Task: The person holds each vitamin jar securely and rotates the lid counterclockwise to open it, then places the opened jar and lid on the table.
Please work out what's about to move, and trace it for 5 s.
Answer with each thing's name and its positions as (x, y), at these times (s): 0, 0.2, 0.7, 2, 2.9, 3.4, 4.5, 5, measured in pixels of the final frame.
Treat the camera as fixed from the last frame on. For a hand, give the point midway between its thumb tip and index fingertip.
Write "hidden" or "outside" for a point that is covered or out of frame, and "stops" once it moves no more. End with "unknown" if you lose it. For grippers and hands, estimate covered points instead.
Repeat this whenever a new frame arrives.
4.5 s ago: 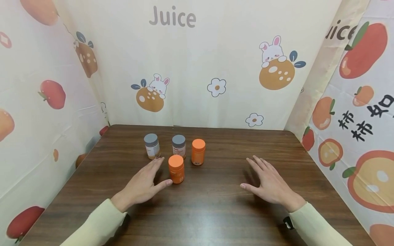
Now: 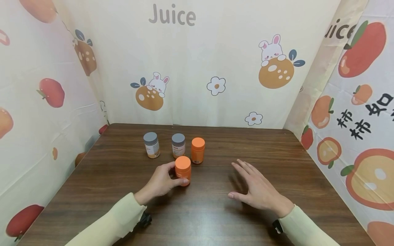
orange vitamin jar: (183, 174) (184, 174) (187, 176) (194, 179) (198, 182) (200, 184) (202, 184) (203, 185)
left hand: (186, 175) (187, 176) (190, 177) (197, 183) (201, 187) (202, 188) (204, 191) (205, 191)

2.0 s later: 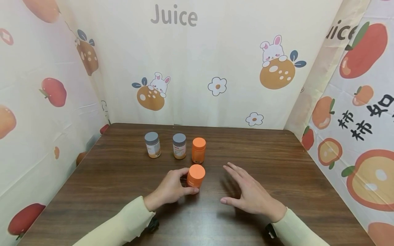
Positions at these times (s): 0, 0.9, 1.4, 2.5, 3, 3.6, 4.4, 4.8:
orange vitamin jar: (195, 179) (199, 182) (200, 183) (202, 184) stops
left hand: (198, 183) (202, 187) (203, 188) (205, 191) stops

